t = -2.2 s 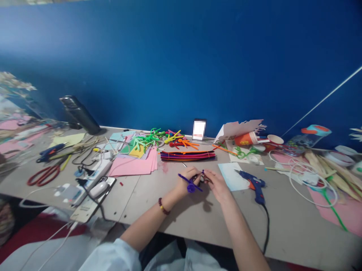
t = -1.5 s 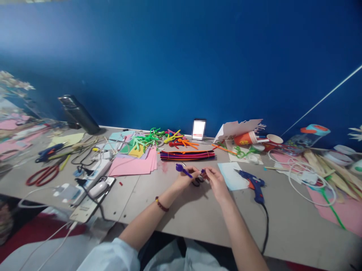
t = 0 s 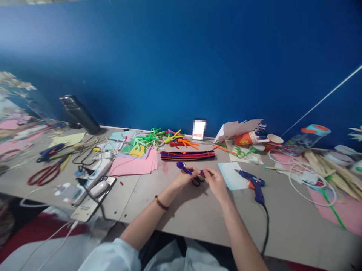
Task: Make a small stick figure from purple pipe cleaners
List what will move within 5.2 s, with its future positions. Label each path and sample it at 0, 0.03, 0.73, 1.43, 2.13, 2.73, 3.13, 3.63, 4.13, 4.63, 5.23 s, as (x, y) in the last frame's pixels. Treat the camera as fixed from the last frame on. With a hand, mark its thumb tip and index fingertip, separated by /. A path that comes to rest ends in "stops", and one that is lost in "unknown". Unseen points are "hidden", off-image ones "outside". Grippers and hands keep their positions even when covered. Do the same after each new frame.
purple pipe cleaner stick figure: (187, 171) (187, 171) (189, 173) (187, 167) (193, 162) (191, 161) (193, 164) (194, 164) (195, 166) (195, 166) (198, 168)
left hand: (200, 171)/(199, 176) (200, 171)/(199, 175) (200, 172)/(199, 175) (196, 168)/(197, 164) (192, 163)/(197, 164) (194, 163)/(194, 164) (196, 165)/(196, 166) (197, 167)/(196, 170) (199, 169)/(197, 172) (199, 169)/(197, 170) (200, 171)/(200, 171)
right hand: (204, 170)/(202, 171) (204, 170)/(202, 171) (203, 171)/(201, 172) (207, 168)/(205, 170) (205, 170)/(205, 169) (197, 176)/(197, 176) (198, 174)/(196, 175) (199, 174)/(199, 171) stops

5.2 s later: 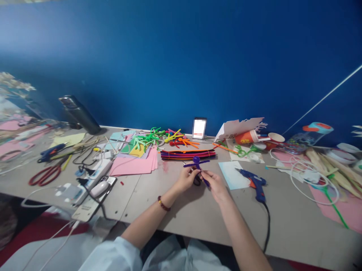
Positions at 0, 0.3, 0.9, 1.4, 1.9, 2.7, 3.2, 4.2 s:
right hand: (201, 173)/(200, 172) (205, 169)/(200, 170) (201, 173)/(200, 174) (203, 170)/(199, 172) (203, 170)/(202, 171) (206, 165)/(205, 159) (198, 157)/(199, 160) (232, 139)/(232, 142)

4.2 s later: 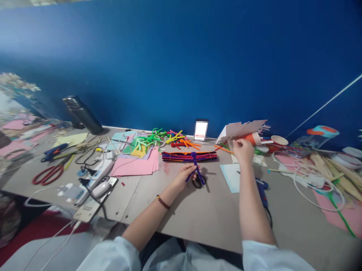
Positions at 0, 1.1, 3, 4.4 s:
purple pipe cleaner stick figure: (196, 166) (179, 157) hidden (186, 150)
left hand: (197, 166)/(200, 167) (178, 155)/(181, 155) unknown
right hand: (234, 141)/(234, 145) (220, 151)/(221, 146) (200, 154)/(198, 154) (224, 138)/(223, 133)

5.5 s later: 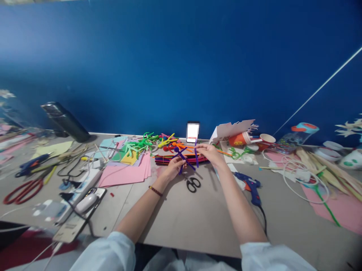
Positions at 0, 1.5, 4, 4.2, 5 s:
purple pipe cleaner stick figure: (180, 155) (179, 154) (181, 158) (180, 152) (189, 144)
long purple pipe cleaner: (196, 154) (205, 160) (206, 188) (206, 176) (208, 172)
left hand: (186, 161)/(186, 158) (179, 156)/(182, 154) (180, 156)/(182, 162) (179, 151)/(181, 156) (189, 147)/(190, 153)
right hand: (196, 149)/(195, 148) (197, 157)/(194, 156) unknown

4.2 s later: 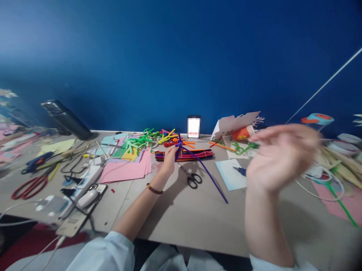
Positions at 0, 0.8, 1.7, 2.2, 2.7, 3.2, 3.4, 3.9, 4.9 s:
purple pipe cleaner stick figure: (179, 147) (188, 138) (189, 137) (189, 137) (189, 139) (190, 138) (190, 138) (192, 139) (189, 137)
long purple pipe cleaner: (207, 172) (208, 167) (204, 184) (204, 184) (206, 179) (200, 181) (200, 181) (200, 183) (204, 175)
left hand: (179, 146)/(181, 152) (188, 141)/(189, 147) (189, 142)/(189, 149) (188, 140)/(187, 150) (187, 141)/(187, 146) (188, 140)/(186, 151) (188, 140)/(185, 150) (188, 138)/(187, 150) (187, 141)/(189, 142)
right hand: (274, 138)/(266, 128) (190, 142)/(191, 141) (191, 145)/(190, 141) (191, 144)/(190, 141) (189, 146)/(189, 143) (190, 145)/(188, 141) (190, 144)/(188, 140) (191, 143)/(191, 143) (193, 143)/(191, 143)

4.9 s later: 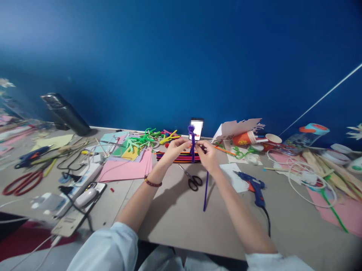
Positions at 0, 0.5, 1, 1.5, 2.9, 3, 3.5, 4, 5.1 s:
purple pipe cleaner stick figure: (193, 140) (189, 141) (190, 140) (188, 141) (188, 159) (189, 160) (195, 161) (197, 163) (191, 162)
long purple pipe cleaner: (207, 178) (220, 167) (219, 169) (188, 192) (182, 168) (182, 169) (185, 170) (185, 172) (188, 220)
left hand: (191, 143)/(193, 144) (194, 144)/(191, 146) (194, 144)/(190, 146) (191, 146)/(190, 148) (186, 167)/(188, 167) (186, 167)/(188, 168) (190, 169)/(190, 169) (189, 171)/(191, 169) (191, 168)/(190, 168)
right hand: (197, 146)/(195, 146) (197, 147)/(193, 146) (196, 147)/(193, 146) (204, 142)/(201, 143) (190, 163)/(190, 161) (190, 164)/(190, 163) (193, 166)/(193, 166) (194, 166)/(195, 167) (192, 168)/(192, 170)

